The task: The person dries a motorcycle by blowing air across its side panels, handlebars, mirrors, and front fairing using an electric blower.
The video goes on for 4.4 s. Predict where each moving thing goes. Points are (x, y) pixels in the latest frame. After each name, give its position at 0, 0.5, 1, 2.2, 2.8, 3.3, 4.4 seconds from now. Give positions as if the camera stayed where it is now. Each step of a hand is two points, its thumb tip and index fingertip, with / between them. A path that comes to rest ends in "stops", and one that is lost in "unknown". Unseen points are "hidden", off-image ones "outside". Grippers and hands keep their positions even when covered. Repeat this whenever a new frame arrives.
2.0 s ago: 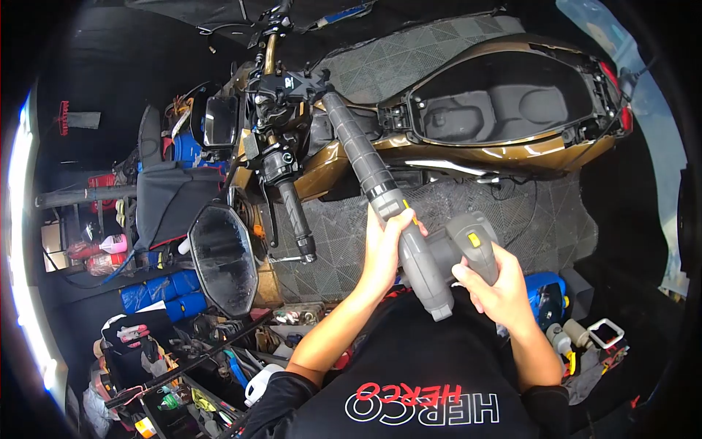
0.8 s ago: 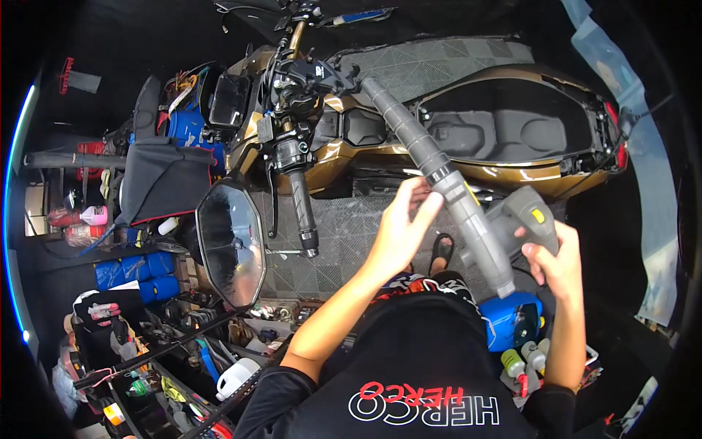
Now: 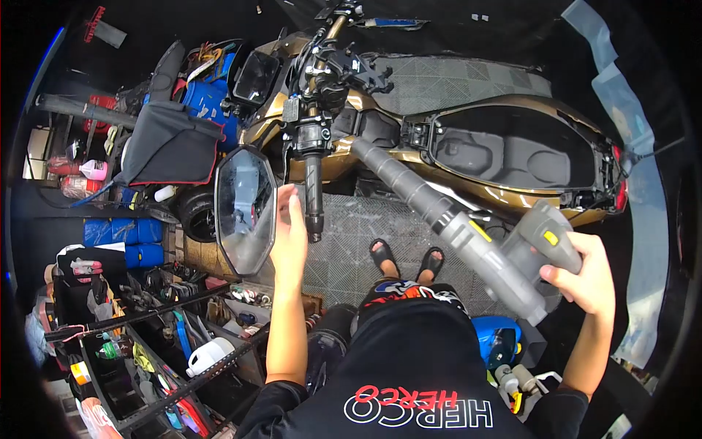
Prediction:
grey electric blower: (491, 259) (470, 288) (466, 302) (388, 324) (318, 337) (297, 345) (288, 301)
left hand: (295, 197)/(296, 189) (278, 192)/(304, 183) (269, 213)/(283, 205) (243, 229)/(266, 219) (258, 193)/(282, 192) (269, 179)/(293, 182) (274, 156)/(295, 158)
right hand: (545, 273)/(547, 256) (524, 294)/(527, 268) (513, 312)/(515, 283) (430, 344)/(436, 306) (316, 381)/(364, 361) (285, 382)/(338, 372) (286, 329)/(311, 317)

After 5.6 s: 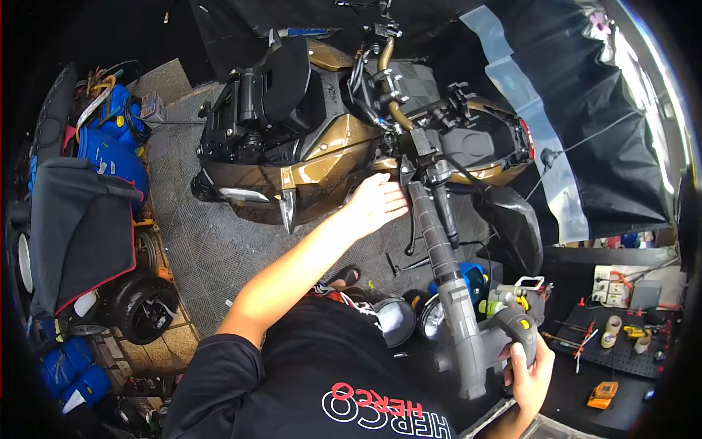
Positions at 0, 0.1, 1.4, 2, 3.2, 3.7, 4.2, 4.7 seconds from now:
grey electric blower: (465, 326) (463, 323) (466, 334) (392, 331) (367, 380) (357, 369) (360, 357) (367, 377)
left hand: (385, 173)/(405, 187) (382, 171)/(403, 184) (382, 184)/(388, 177) (402, 251)/(404, 227) (431, 343)/(459, 298) (413, 326)/(440, 277) (433, 304)/(455, 249) (448, 332)/(473, 285)
right hand: (514, 345)/(513, 334) (518, 346)/(515, 333) (516, 359)/(512, 343) (429, 384)/(431, 378) outside/(366, 429) (354, 434)/(360, 417) (363, 434)/(359, 408) outside/(360, 420)

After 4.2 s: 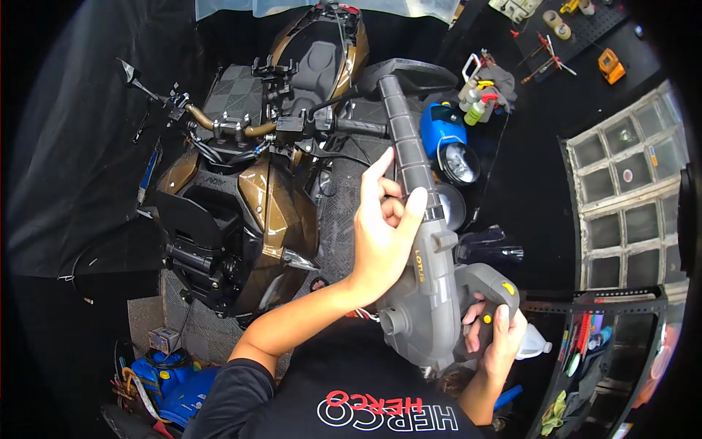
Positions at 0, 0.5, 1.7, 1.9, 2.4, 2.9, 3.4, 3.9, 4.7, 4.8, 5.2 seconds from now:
grey electric blower: (434, 274) (455, 277) (418, 279) (422, 282) (434, 264) (454, 262) (447, 268) (400, 274) (377, 240) (367, 232) (345, 229)
left hand: (422, 197)/(388, 154) (454, 194)/(427, 151) (399, 211)/(371, 176) (401, 214)/(377, 181) (427, 208)/(413, 173) (449, 205)/(438, 172) (433, 205)/(414, 181) (350, 220)/(340, 219) (314, 213)/(306, 203) (307, 205)/(302, 195) (287, 200)/(285, 188)
right hand: (501, 304)/(481, 293) (514, 308)/(492, 297) (479, 304)/(470, 292) (471, 302)/(469, 294) (465, 295)/(464, 294) (478, 285)/(475, 285) (480, 284)/(478, 281) (450, 276)/(457, 274) (409, 208)/(430, 178) (391, 201)/(420, 174) (352, 192)/(387, 149)

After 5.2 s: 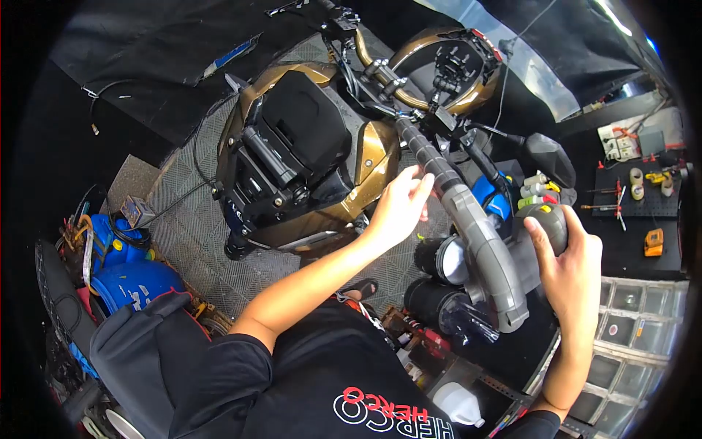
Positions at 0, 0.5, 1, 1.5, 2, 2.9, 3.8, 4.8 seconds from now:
grey electric blower: (483, 239) (507, 244) (497, 264) (474, 308) (473, 319) (414, 309) (356, 301) (416, 280)
left hand: (435, 181)/(424, 167) (450, 215)/(430, 192) (441, 243)/(418, 220) (405, 279)/(393, 267) (408, 295)/(390, 290) (356, 277)/(340, 270) (313, 283)/(307, 285) (349, 258)/(348, 257)
right hand: (533, 223)/(560, 212) (554, 216)/(578, 207) (544, 250)/(571, 221) (518, 302)/(546, 254) (515, 324)/(544, 271) (464, 311)/(490, 260) (375, 298)/(380, 246) (461, 277)/(484, 214)

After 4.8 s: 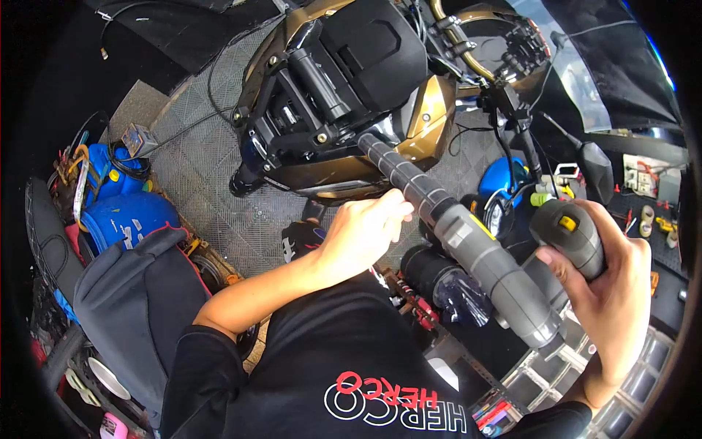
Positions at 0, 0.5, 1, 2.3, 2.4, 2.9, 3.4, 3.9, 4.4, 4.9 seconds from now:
grey electric blower: (488, 261) (487, 256) (499, 272) (505, 263) (515, 270) (548, 282) (528, 299) (534, 288) (552, 280) (550, 289)
left hand: (404, 219)/(402, 218) (409, 209)/(398, 205) (418, 214)/(413, 207) (416, 177)/(413, 181) (427, 184)/(422, 189) (468, 176)/(459, 184) (451, 215)/(445, 227) (459, 203)/(452, 214) (477, 184)/(470, 192) (478, 205)/(466, 210)
right hand: (543, 270)/(573, 213) (560, 270)/(594, 217) (566, 294)/(610, 239) (588, 289)/(630, 243) (594, 295)/(631, 245) (620, 304)/(646, 266) (594, 309)/(624, 269) (599, 308)/(631, 268) (614, 302)/(641, 273) (610, 301)/(640, 271)

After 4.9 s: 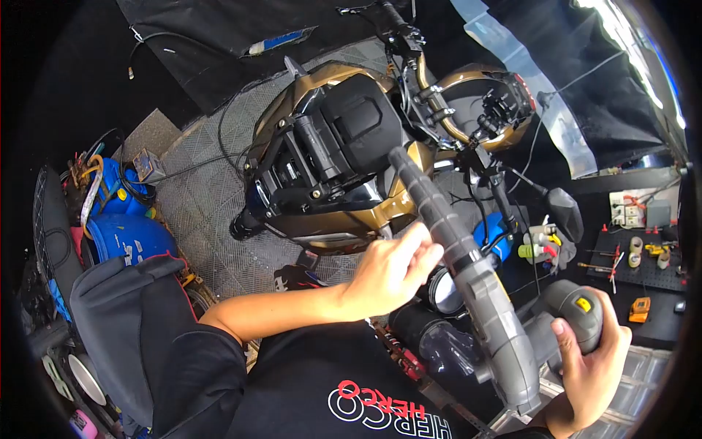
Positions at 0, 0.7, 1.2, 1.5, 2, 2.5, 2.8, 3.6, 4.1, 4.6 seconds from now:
grey electric blower: (496, 311) (470, 285) (463, 329) (469, 340) (516, 328) (514, 329) (512, 332) (500, 337) (477, 326) (463, 307)
left hand: (432, 248)/(424, 253) (450, 210)/(457, 236) (456, 256)/(459, 282) (466, 270)/(464, 299) (431, 266)/(430, 272) (383, 198)/(380, 199) (392, 185)/(386, 185) (388, 185)/(382, 186) (385, 184)/(378, 185) (382, 184)/(377, 185)
right hand: (558, 316)/(590, 287) (518, 292)/(541, 261) (526, 341)/(544, 317) (502, 364)/(532, 347) (561, 323)/(566, 306) (547, 317)/(547, 301) (542, 315)/(540, 300) (525, 323)/(523, 309) (497, 310)/(501, 301) (485, 294)/(488, 286)

